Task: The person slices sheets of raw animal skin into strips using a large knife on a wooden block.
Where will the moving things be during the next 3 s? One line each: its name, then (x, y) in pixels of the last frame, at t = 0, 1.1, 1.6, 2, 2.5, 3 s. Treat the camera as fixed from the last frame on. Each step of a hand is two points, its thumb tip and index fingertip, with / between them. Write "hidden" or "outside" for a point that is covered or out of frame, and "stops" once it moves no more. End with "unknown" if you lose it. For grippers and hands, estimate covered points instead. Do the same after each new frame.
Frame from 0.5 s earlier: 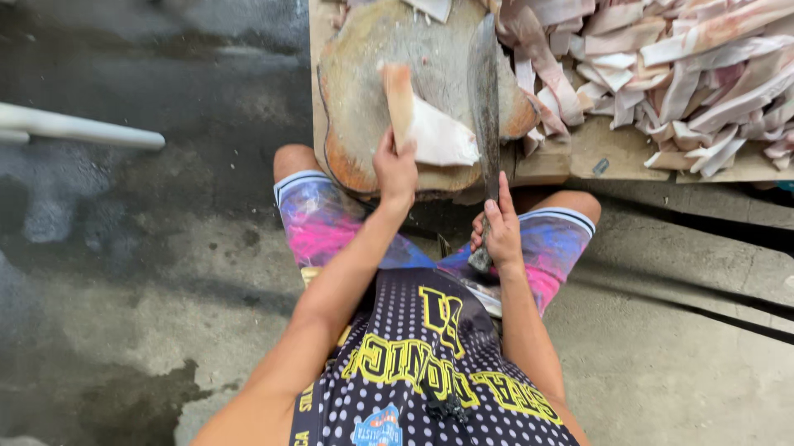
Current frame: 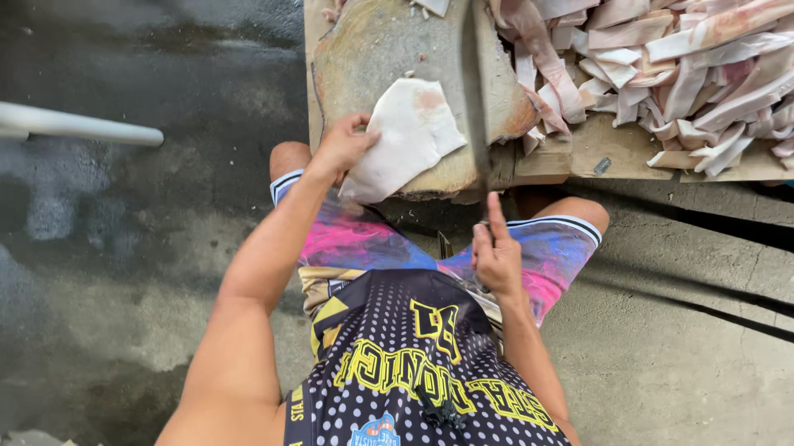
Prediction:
large long-bladed knife: (475, 114) (432, 110) (531, 93) (422, 96) (428, 99) (500, 86)
white sheet of raw animal skin: (402, 139) (408, 139) (406, 139) (399, 132) (408, 146) (414, 127)
left hand: (380, 131)/(383, 120) (380, 132)/(378, 119) (388, 124)/(387, 115) (389, 118)/(386, 112) (381, 176)/(367, 161) (393, 155)/(387, 144)
right hand: (478, 228)/(493, 192) (455, 207)/(461, 173) (497, 233)/(527, 204) (452, 203)/(455, 171) (452, 220)/(460, 188) (492, 222)/(512, 192)

